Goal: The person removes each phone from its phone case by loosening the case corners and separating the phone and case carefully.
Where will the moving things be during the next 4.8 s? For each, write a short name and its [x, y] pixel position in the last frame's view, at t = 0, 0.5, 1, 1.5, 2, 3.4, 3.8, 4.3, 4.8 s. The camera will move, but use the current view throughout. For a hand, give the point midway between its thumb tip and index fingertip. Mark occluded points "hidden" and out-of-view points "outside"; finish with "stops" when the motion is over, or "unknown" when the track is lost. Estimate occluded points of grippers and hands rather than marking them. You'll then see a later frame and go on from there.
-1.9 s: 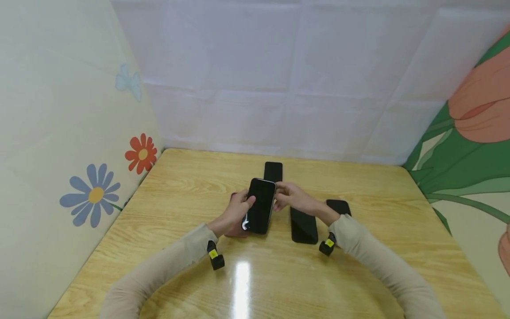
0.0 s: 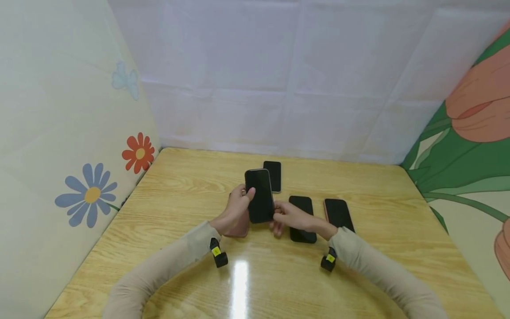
right hand: [271, 216] [268, 210] [268, 212] [268, 214] [266, 209] [264, 212] [266, 209] [267, 207] [272, 204]

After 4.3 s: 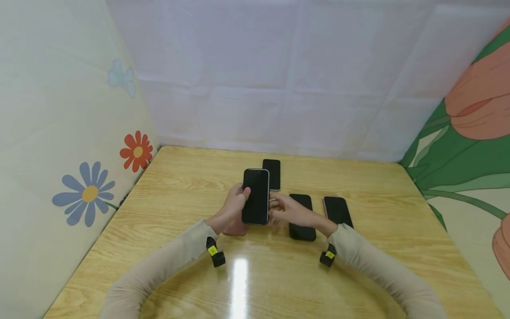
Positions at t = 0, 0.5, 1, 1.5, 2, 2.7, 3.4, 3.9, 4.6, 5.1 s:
black smartphone with silver edge: [256, 197] [257, 200] [257, 202] [260, 203] [260, 200] [260, 200] [260, 200] [262, 199] [267, 201] [269, 200]
black phone case: [256, 198] [257, 201] [257, 203] [260, 204] [260, 201] [260, 201] [260, 201] [262, 201] [265, 202] [259, 203]
left hand: [252, 188] [254, 191] [254, 193] [257, 194] [256, 193] [256, 192] [257, 194] stops
right hand: [266, 205] [271, 202] [271, 203] [273, 204] [276, 197] [276, 198] [274, 199] [274, 198] [276, 198] [279, 196]

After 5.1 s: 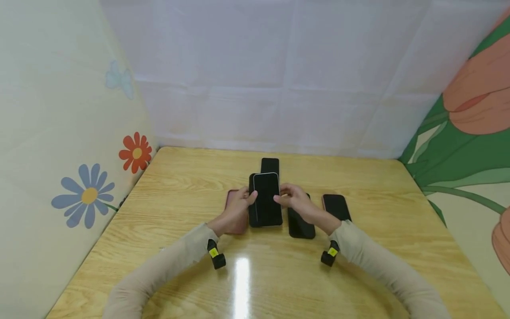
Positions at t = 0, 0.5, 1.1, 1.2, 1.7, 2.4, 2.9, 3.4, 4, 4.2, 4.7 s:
black smartphone with silver edge: [268, 198] [277, 193] [291, 177] [295, 175] [302, 173] [298, 173] stops
black phone case: [258, 202] [259, 209] [266, 216] [266, 216] [266, 217] stops
left hand: [259, 193] [259, 199] [262, 207] [263, 207] [261, 205] [258, 205] [257, 207] [257, 206] [261, 210] [263, 210] [275, 209]
right hand: [277, 195] [287, 188] [301, 170] [305, 169] [313, 167] [308, 169] [309, 170] [311, 168] [308, 170] [307, 175] [308, 186]

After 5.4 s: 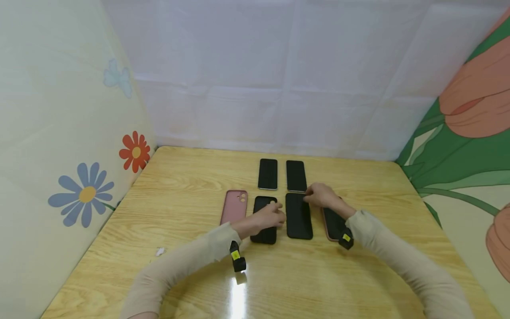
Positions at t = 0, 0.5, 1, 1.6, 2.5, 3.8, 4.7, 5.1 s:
black smartphone with blue edge: [299, 216] [299, 216] [299, 213] [296, 211] [284, 206] [275, 208] [276, 205] [274, 204]
black phone case: [299, 217] [299, 217] [299, 214] [296, 212] [284, 207] [275, 209] [276, 206] [274, 204]
left hand: [287, 213] [290, 213] [289, 212] [288, 210] [283, 200] [276, 199] [273, 195] [273, 196]
right hand: [308, 199] [307, 199] [307, 193] [303, 185] [296, 182] [292, 191] [292, 188] [290, 187]

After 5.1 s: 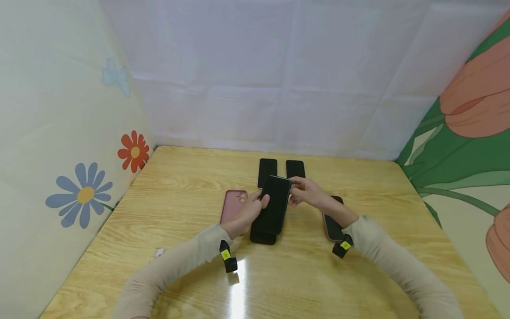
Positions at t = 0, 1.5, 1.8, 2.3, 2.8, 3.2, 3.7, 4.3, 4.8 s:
black smartphone with blue edge: [274, 204] [269, 199] [268, 198] [265, 196] [263, 197] [262, 195] [264, 197] [267, 199] [269, 201]
black phone case: [274, 205] [269, 199] [268, 199] [265, 197] [263, 198] [262, 196] [264, 198] [267, 200] [269, 202]
left hand: [273, 196] [268, 193] [267, 193] [258, 192] [259, 195] [259, 191] [261, 192] [264, 194] [266, 196]
right hand: [290, 187] [281, 216] [280, 216] [277, 214] [276, 216] [281, 215] [284, 205] [284, 196] [284, 197]

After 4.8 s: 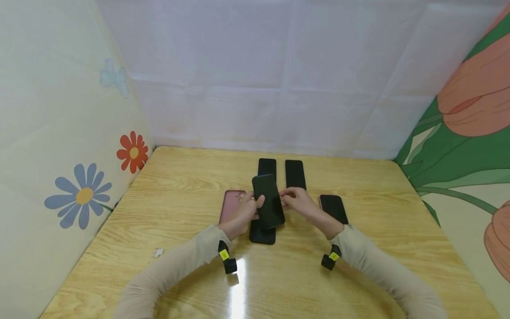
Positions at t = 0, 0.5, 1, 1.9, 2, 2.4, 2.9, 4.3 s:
black smartphone with blue edge: [269, 201] [271, 203] [273, 204] [278, 204] [278, 205] [281, 204] [291, 201] [319, 178]
black phone case: [269, 202] [271, 204] [273, 205] [277, 205] [277, 206] [279, 206] [279, 207] [296, 222]
left hand: [266, 196] [270, 198] [271, 198] [272, 203] [272, 203] [274, 204] [277, 204] [291, 216]
right hand: [283, 197] [283, 200] [283, 201] [287, 199] [287, 200] [289, 199] [300, 193] [333, 173]

